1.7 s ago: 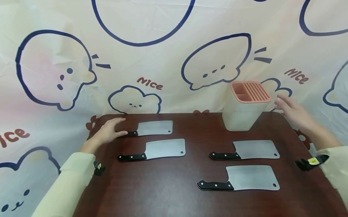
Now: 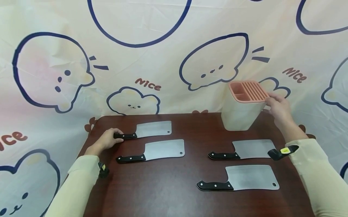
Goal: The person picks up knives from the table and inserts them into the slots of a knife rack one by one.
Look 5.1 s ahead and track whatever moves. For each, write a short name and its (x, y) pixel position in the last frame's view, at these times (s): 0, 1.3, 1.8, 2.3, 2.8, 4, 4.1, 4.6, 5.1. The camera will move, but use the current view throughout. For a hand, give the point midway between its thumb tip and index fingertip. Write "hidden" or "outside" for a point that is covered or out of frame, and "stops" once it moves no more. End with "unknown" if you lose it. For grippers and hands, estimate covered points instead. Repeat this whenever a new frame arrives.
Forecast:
black-handled steel cleaver: (144, 130) (151, 119) (153, 115) (149, 114) (147, 117) (179, 111) (182, 111) (197, 110) (200, 109)
left hand: (119, 138) (125, 108) (132, 101) (132, 94) (135, 90) (177, 85) (182, 85) (200, 83) (204, 83)
right hand: (262, 93) (263, 93) (263, 93) (262, 93) (265, 93) (212, 96) (209, 97) (200, 97) (199, 98)

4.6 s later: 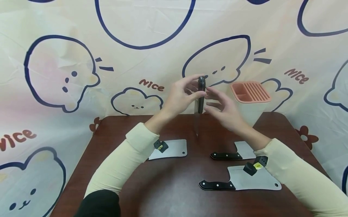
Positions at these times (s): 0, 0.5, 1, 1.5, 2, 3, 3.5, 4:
black-handled steel cleaver: (199, 110) (202, 109) (203, 111) (207, 112) (210, 112) (232, 90) (247, 71) (266, 57)
left hand: (202, 84) (206, 84) (207, 85) (195, 86) (164, 104) (132, 140) (132, 149) (132, 157)
right hand: (203, 97) (202, 98) (203, 99) (206, 100) (211, 99) (237, 72) (260, 47) (280, 31)

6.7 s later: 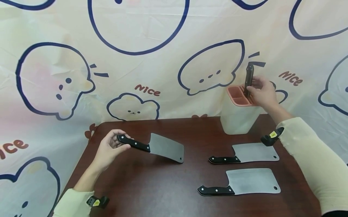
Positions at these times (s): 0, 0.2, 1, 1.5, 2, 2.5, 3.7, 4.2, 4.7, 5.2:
black-handled steel cleaver: (156, 146) (155, 145) (153, 140) (154, 132) (162, 129) (178, 123) (209, 120) (210, 120) (221, 113) (242, 105)
left hand: (124, 140) (125, 137) (129, 122) (137, 108) (153, 101) (174, 94) (208, 89) (209, 89) (200, 96) (179, 126)
right hand: (246, 80) (246, 80) (246, 82) (252, 80) (243, 87) (228, 93) (207, 104) (208, 104) (223, 95) (246, 85)

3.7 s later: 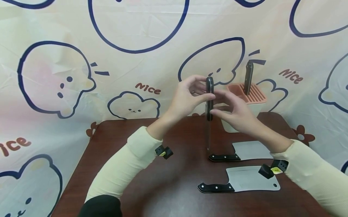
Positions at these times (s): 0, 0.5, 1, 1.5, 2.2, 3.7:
black-handled steel cleaver: (209, 118) (210, 118) (221, 111) (241, 103) (277, 85) (274, 59)
left hand: (208, 87) (209, 87) (200, 94) (179, 125) (191, 156) (206, 190)
right hand: (207, 102) (208, 102) (223, 93) (246, 83) (292, 62) (288, 34)

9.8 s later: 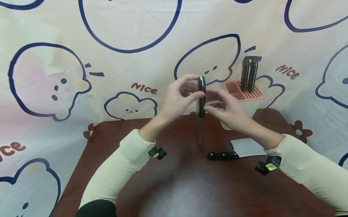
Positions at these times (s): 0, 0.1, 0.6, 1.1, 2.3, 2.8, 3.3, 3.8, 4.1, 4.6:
black-handled steel cleaver: (201, 113) (202, 114) (206, 116) (210, 116) (241, 112) (254, 106) (271, 90) (285, 71) (287, 61) (279, 54)
left hand: (199, 85) (200, 85) (203, 84) (203, 86) (211, 130) (214, 149) (214, 158) stops
right hand: (201, 99) (201, 100) (203, 100) (208, 99) (246, 93) (261, 86) (282, 69) (299, 46) (302, 36) (296, 27)

